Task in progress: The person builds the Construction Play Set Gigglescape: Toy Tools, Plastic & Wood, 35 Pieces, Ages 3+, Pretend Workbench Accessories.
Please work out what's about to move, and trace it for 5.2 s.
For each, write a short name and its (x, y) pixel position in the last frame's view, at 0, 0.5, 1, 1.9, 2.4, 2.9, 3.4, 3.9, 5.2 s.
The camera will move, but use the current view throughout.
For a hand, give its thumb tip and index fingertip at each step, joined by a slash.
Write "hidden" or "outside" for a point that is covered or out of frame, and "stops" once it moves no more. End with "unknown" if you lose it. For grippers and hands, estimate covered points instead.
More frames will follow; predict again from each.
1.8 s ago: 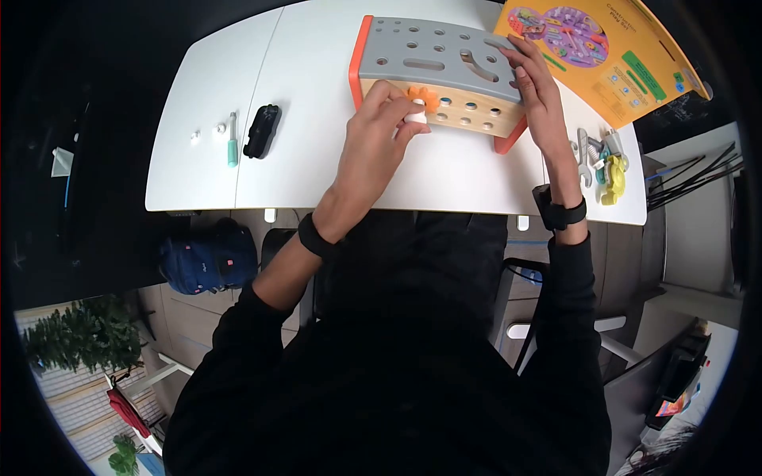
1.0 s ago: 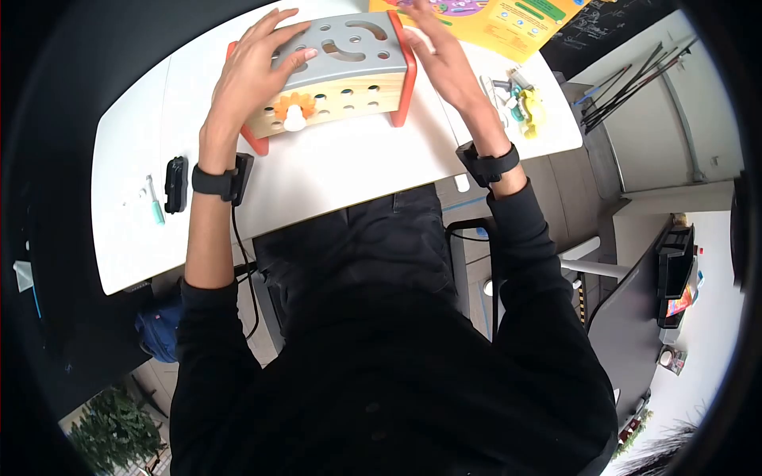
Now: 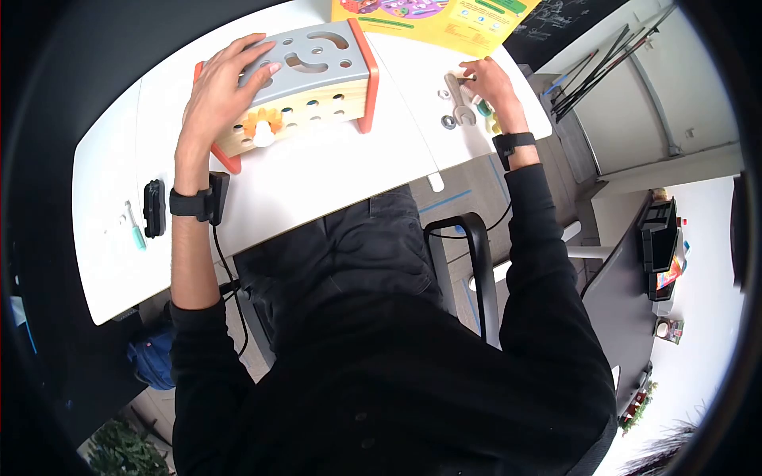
wooden toy workbench with gray top: (295, 86) (295, 86) (295, 86) (295, 86) (295, 86) (275, 73) (279, 95) stops
white bolt with orange gear: (263, 130) (263, 130) (263, 130) (263, 130) (263, 130) (239, 43) (256, 40) stops
gray toy bolt: (467, 80) (455, 56) (355, 136) (225, 168) (225, 167) hidden hidden hidden (388, 3)
gray round washer: (449, 121) (449, 121) (449, 121) (449, 121) (390, 118) (375, 75) (369, 80) (382, 67) hidden
left hand: (275, 64)/(268, 44) (264, 51)/(263, 17) (363, 145)/(380, 108) (234, 159)/(225, 166) (233, 157)/(222, 166) (201, 112)/(198, 131) (208, 80)/(193, 103) (214, 76)/(195, 51) (295, 68)/(302, 59)
right hand: (470, 77)/(461, 62) (450, 53)/(451, 35) (402, 137)/(397, 98) (420, 113)/(421, 108) (391, 123)/(392, 109) (372, 87)/(367, 65) (359, 96)/(362, 72) (375, 83)/(379, 62) (405, 6)/outside

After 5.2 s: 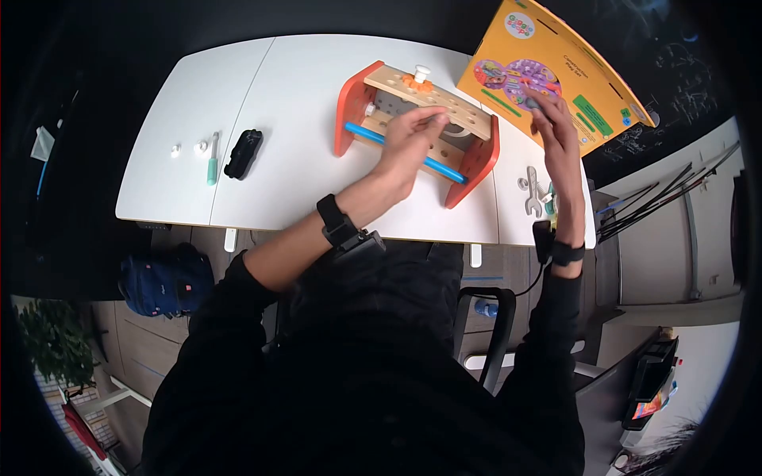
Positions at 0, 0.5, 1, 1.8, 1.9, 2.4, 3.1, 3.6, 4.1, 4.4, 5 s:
gray toy bolt: (530, 101) (459, 92) hidden hidden hidden hidden hidden hidden hidden hidden hidden
left hand: (446, 113)/(447, 108) (425, 106)/(432, 100) (441, 117)/(446, 99) (441, 114)/(445, 98) (440, 115)/(445, 100) (436, 118)/(443, 101) (436, 118)/(442, 100) (436, 115)/(441, 96) (436, 113)/(442, 94) (437, 114)/(443, 97) (434, 121)/(444, 97)
right hand: (537, 107)/(525, 92) (462, 90)/(455, 72) (455, 94)/(449, 89) (451, 95)/(450, 90) stops

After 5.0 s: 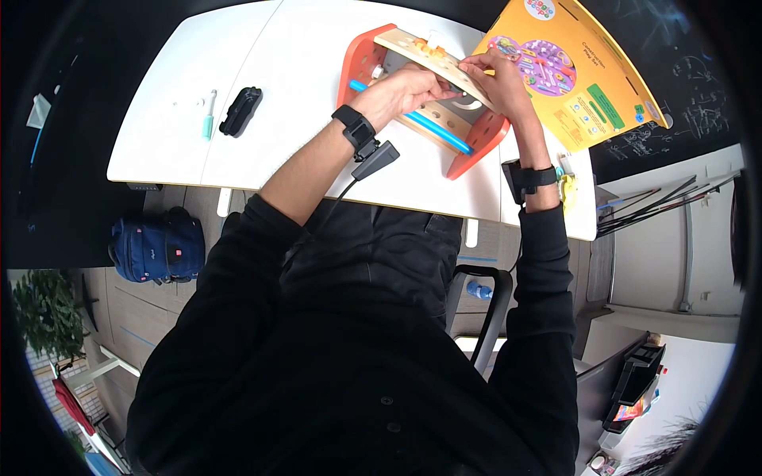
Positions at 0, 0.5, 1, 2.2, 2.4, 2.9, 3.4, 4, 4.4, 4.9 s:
wooden toy workbench with gray top: (424, 96) (425, 96) (425, 96) (433, 88) (435, 93) (441, 105) stops
white bolt with orange gear: (433, 42) (434, 43) (433, 43) (437, 39) (430, 58) (425, 123) (422, 129) stops
gray toy bolt: hidden hidden hidden (475, 65) (474, 82) (466, 133) (462, 140) stops
gray round washer: hidden hidden hidden (474, 69) (474, 83) (466, 132) (463, 138) stops
white wide-headed toy screw: hidden hidden hidden (567, 162) (567, 162) (567, 162) (566, 156) (564, 149) (522, 116) (518, 112)
left hand: (444, 89)/(456, 66) (438, 91)/(446, 63) (439, 92)/(452, 66) (394, 41)/(375, 30) (404, 62)/(379, 22) (396, 101)/(407, 50) (463, 66)/(465, 46) (464, 72)/(457, 51) (468, 74)/(454, 50) (500, 70)/(508, 53)
right hand: (462, 62)/(463, 61) (463, 63)/(463, 60) (463, 62)/(464, 60) (506, 88)/(502, 86) (507, 105)/(527, 83) (502, 153)/(533, 110) (556, 170)/(557, 157) (565, 152)/(567, 145) (528, 124)/(516, 107) (509, 109)/(511, 97)

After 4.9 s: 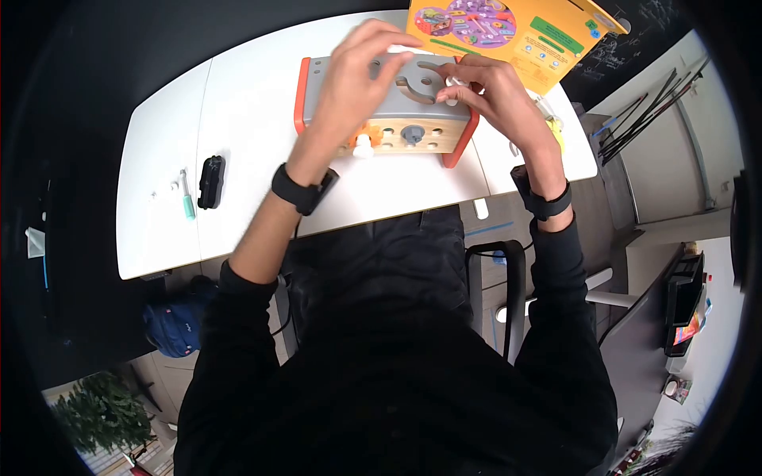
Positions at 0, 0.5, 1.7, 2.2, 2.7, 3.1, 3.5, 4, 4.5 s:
yellow-green toy circular saw: (554, 129) (554, 129) (554, 129) hidden hidden hidden hidden (552, 134) (578, 119)
left hand: (413, 56)/(415, 32) (461, 91)/(463, 75) (427, 54)/(434, 58) (428, 64)/(428, 62) (424, 68)/(425, 69) (426, 64)/(426, 64) (425, 73)/(427, 66) (424, 64)/(427, 63) (438, 53)/(436, 48)
right hand: (443, 88)/(443, 74) (479, 75)/(469, 60) (467, 91)/(475, 47) (469, 72)/(453, 58) (503, 60)/(482, 57) (512, 59)/(501, 64) (509, 59)/(496, 66) (546, 148)/(565, 145) (566, 133)/(571, 129)

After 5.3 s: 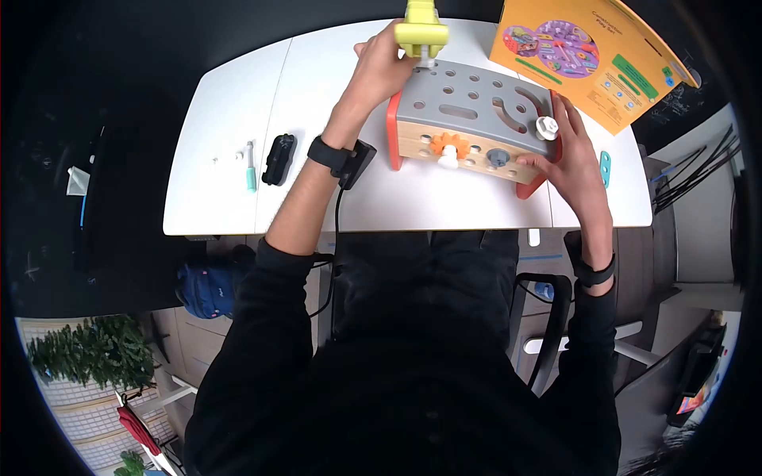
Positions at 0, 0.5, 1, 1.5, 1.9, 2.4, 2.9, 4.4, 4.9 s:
wooden toy workbench with gray top: (474, 124) (474, 114) stops
yellow-green toy circular saw: (421, 30) (417, 42) (422, 35) (420, 36) (419, 48) stops
teal three-hole strip: (605, 168) (605, 168) (605, 168) (604, 166) (619, 137) (470, 97) (441, 87) stops
gray toy wrench: (584, 169) (584, 169) (584, 169) (584, 169) (584, 169) (584, 169) hidden (535, 216) (487, 179)
small light gray nut: (573, 157) (573, 157) (573, 157) (573, 157) (573, 157) hidden hidden (468, 163) hidden
left hand: (416, 51)/(422, 30) (430, 56)/(428, 43) (430, 50)/(426, 43) (423, 53)/(426, 39) (360, 47)/(368, 35) (459, 153)/(494, 127) (436, 133)/(448, 96) (471, 225)/(480, 178) (476, 241)/(490, 189)
right hand: (520, 156)/(553, 92) (519, 136)/(549, 80) (553, 149)/(582, 107) (597, 174)/(610, 179) (623, 160)/(636, 168) (497, 122)/(519, 121) (527, 114)/(536, 106) (558, 246)/(562, 232) (495, 200)/(497, 186)

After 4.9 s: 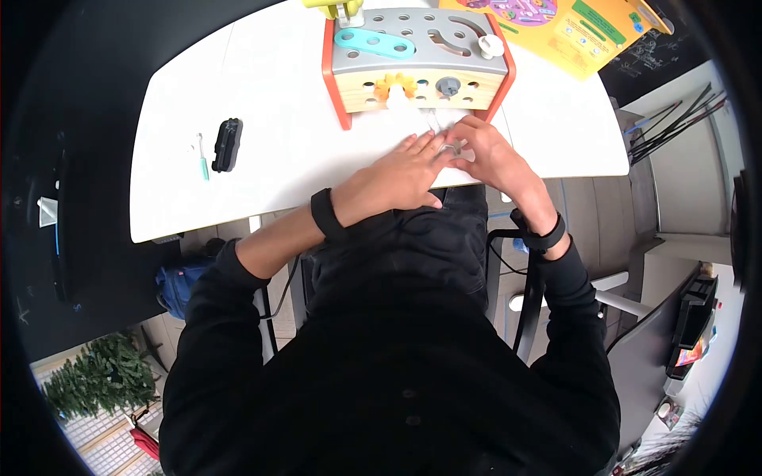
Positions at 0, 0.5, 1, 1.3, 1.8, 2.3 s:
gray toy wrench: (443, 134) (431, 115) stops
left hand: (438, 201)/(446, 144) (426, 162)/(423, 108) (414, 180)/(424, 121) (306, 158)/(289, 146) (277, 162)/(263, 136) (278, 161)/(263, 135)
right hand: (453, 155)/(454, 140) (524, 134)/(519, 129) (516, 155)/(516, 129) (518, 156)/(513, 133) (513, 154)/(514, 135) (510, 156)/(515, 137)

